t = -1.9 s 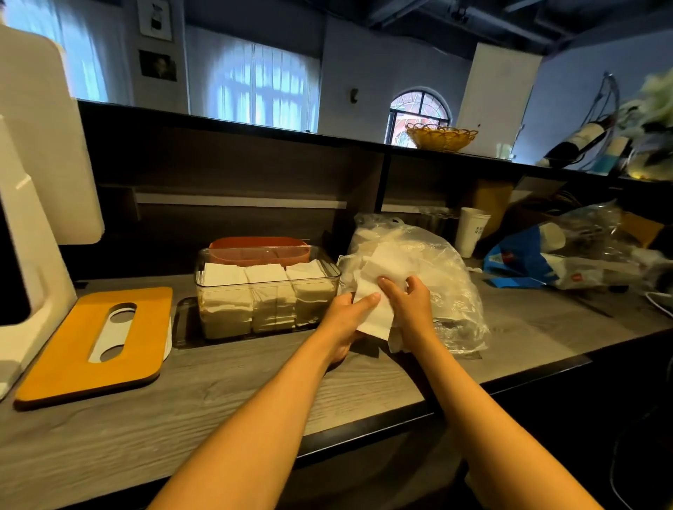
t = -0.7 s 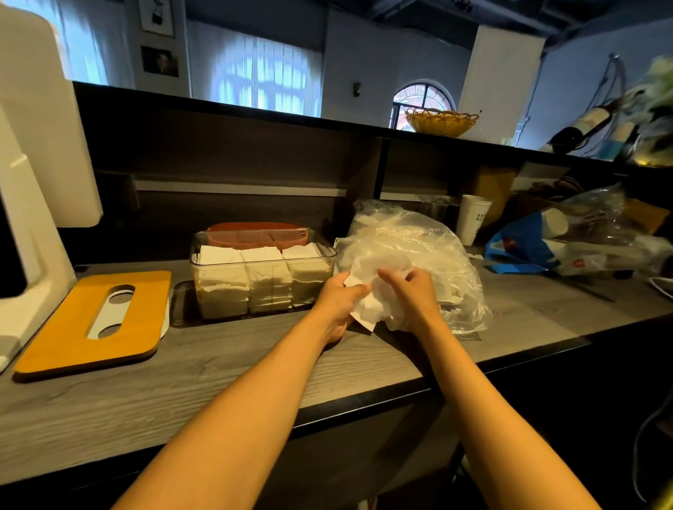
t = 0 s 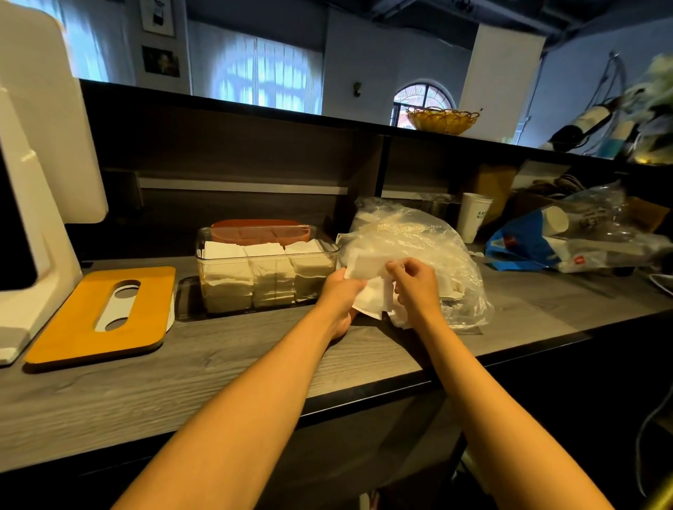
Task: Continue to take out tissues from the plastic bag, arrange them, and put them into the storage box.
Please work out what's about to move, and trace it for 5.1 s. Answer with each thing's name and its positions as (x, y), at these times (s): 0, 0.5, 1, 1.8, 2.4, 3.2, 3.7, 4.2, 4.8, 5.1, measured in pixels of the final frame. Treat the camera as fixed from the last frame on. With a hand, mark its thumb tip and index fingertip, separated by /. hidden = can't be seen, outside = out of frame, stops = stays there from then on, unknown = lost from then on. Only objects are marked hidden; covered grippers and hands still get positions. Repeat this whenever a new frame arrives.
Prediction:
left hand: (368, 285)/(371, 269) (370, 265)/(369, 254) (365, 282)/(367, 268) (361, 252)/(376, 257) (356, 259)/(384, 267) (361, 260)/(387, 268) (358, 271)/(371, 270) (365, 265)/(368, 252) (353, 256)/(375, 255) (360, 263)/(364, 258)
right hand: (388, 264)/(388, 275) (419, 247)/(389, 272) (384, 255)/(380, 260) (396, 249)/(373, 249) (365, 274)/(365, 260) (386, 261)/(390, 254) (415, 247)/(415, 237) (383, 263)/(385, 252) (380, 264)/(387, 246) (383, 264)/(387, 276)

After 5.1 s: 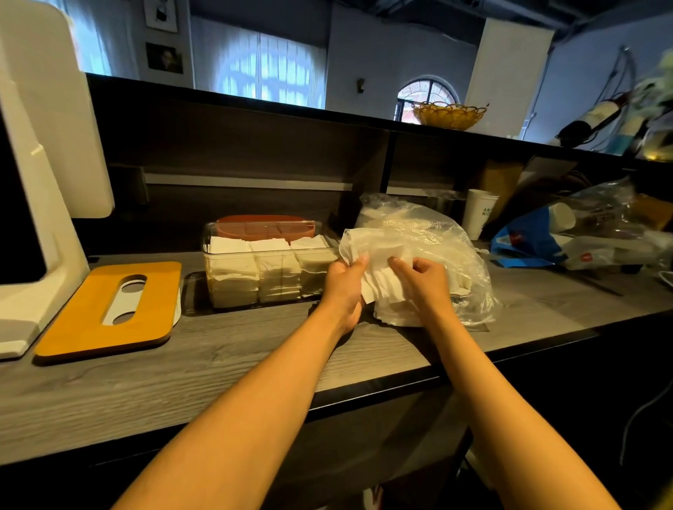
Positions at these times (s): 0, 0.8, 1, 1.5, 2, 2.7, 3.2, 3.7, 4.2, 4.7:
stack of white tissues: (379, 271) (383, 269) (382, 277) (378, 276) (361, 290) (316, 310) (320, 316) (323, 299) (320, 313) (314, 300)
left hand: (367, 259)/(370, 254) (356, 250)/(377, 250) (367, 253)/(386, 255) (372, 264)/(374, 258) (350, 280)/(354, 270) (307, 296)/(319, 292) (289, 279)/(328, 294) (279, 282)/(324, 290) (319, 314)/(322, 288) (295, 297)/(284, 274)
right hand: (389, 259)/(394, 272) (407, 250)/(405, 256) (390, 255)/(386, 257) (411, 242)/(396, 240) (393, 292)/(399, 281) (404, 260)/(402, 276) (325, 260)/(325, 272) (335, 252)/(338, 239) (318, 285)/(317, 274) (327, 305)/(326, 284)

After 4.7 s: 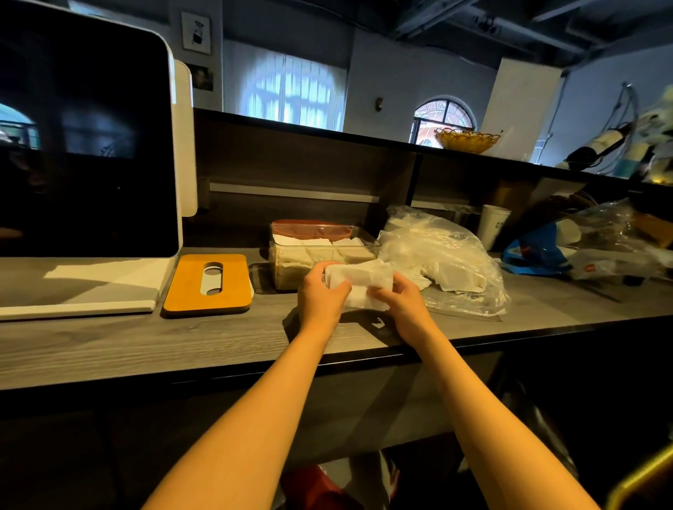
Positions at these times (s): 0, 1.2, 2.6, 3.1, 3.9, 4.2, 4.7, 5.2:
stack of white tissues: (360, 284) (357, 301) (356, 306) (370, 304) (361, 281) (356, 289) (348, 282) (353, 285)
left hand: (346, 280)/(337, 263) (336, 272)/(338, 277) (331, 272)/(339, 279) (376, 290)/(373, 285) (352, 277)/(352, 277) (351, 277)/(360, 279) (333, 275)/(333, 272) (340, 282)/(337, 275)
right hand: (370, 288)/(368, 273) (369, 274)/(366, 282) (365, 277)/(363, 282) (396, 266)/(382, 280) (368, 264)/(361, 264) (363, 269)/(354, 269) (368, 273)/(367, 275) (374, 273)/(373, 272)

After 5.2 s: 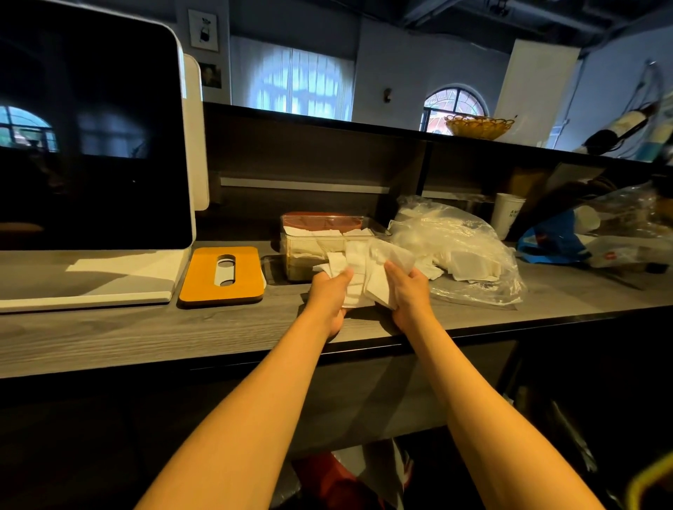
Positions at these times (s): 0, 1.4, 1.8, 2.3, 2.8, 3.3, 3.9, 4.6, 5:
stack of white tissues: (364, 274) (384, 255) (368, 269) (356, 273) (365, 273) (361, 283) (358, 266) (362, 285) (362, 284)
left hand: (352, 272)/(348, 265) (346, 270)/(353, 271) (366, 282)/(357, 271) (359, 271)/(356, 265) (333, 260)/(348, 261) (369, 281)/(365, 273) (350, 270)/(338, 258) (331, 255)/(337, 262) (337, 253)/(341, 255)
right hand: (385, 262)/(384, 262) (401, 223)/(391, 217) (391, 244)/(385, 244) (367, 262)/(365, 259) (390, 254)/(393, 252) (378, 253)/(364, 255) (369, 269)/(374, 250) (369, 260)/(371, 264) (370, 260)/(367, 263)

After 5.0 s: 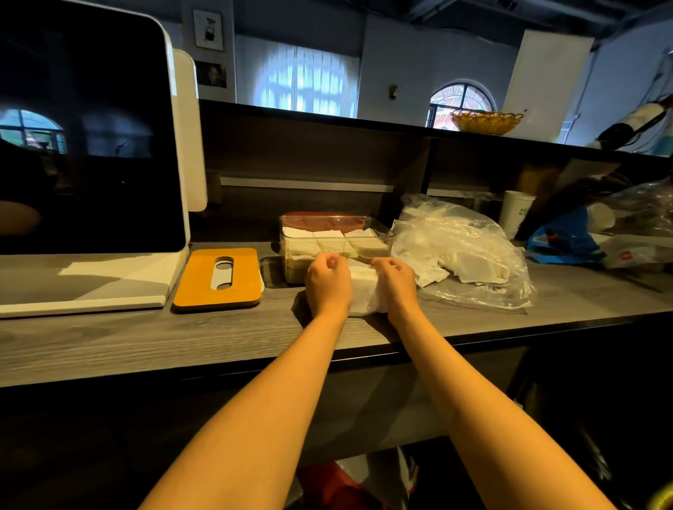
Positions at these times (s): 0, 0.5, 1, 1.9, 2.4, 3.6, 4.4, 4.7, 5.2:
stack of white tissues: (363, 287) (364, 290) (362, 296) (336, 288) (305, 241) (300, 228) stops
left hand: (336, 255)/(341, 257) (339, 258)/(343, 263) (342, 258)/(348, 275) (336, 285)/(334, 276) (292, 229)/(292, 226) (272, 215)/(285, 217) (272, 214)/(274, 204) (310, 226)/(328, 222) (418, 238)/(429, 248)
right hand: (371, 262)/(368, 265) (381, 258)/(375, 263) (368, 258)/(365, 272) (349, 266)/(355, 245) (318, 227)/(321, 229) (300, 204)/(311, 218) (317, 174)/(302, 186) (359, 216)/(343, 223) (435, 252)/(430, 259)

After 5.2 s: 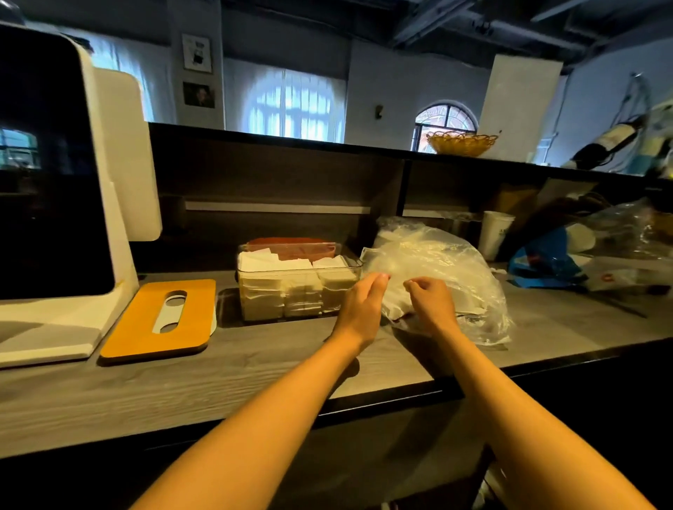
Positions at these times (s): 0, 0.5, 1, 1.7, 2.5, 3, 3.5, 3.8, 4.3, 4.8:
stack of white tissues: hidden hidden (396, 294) (391, 306) (391, 302) (390, 310) (382, 312) (380, 309) (387, 306) (393, 305)
left hand: (384, 272)/(398, 281) (365, 272)/(370, 278) (368, 267)/(386, 271) (387, 301)/(386, 291) (374, 301)/(380, 294) (370, 296)/(381, 293) (375, 282)/(388, 290) (378, 302)/(381, 291) (372, 298)/(380, 290) (385, 298)/(388, 293)
right hand: (408, 283)/(403, 290) (388, 302)/(398, 312) (401, 276)/(393, 278) (398, 281)/(394, 297) (422, 278)/(416, 276) (435, 275)/(431, 289) (406, 272)/(395, 269) (394, 287)/(391, 291) (404, 285)/(406, 278) (417, 276)/(413, 283)

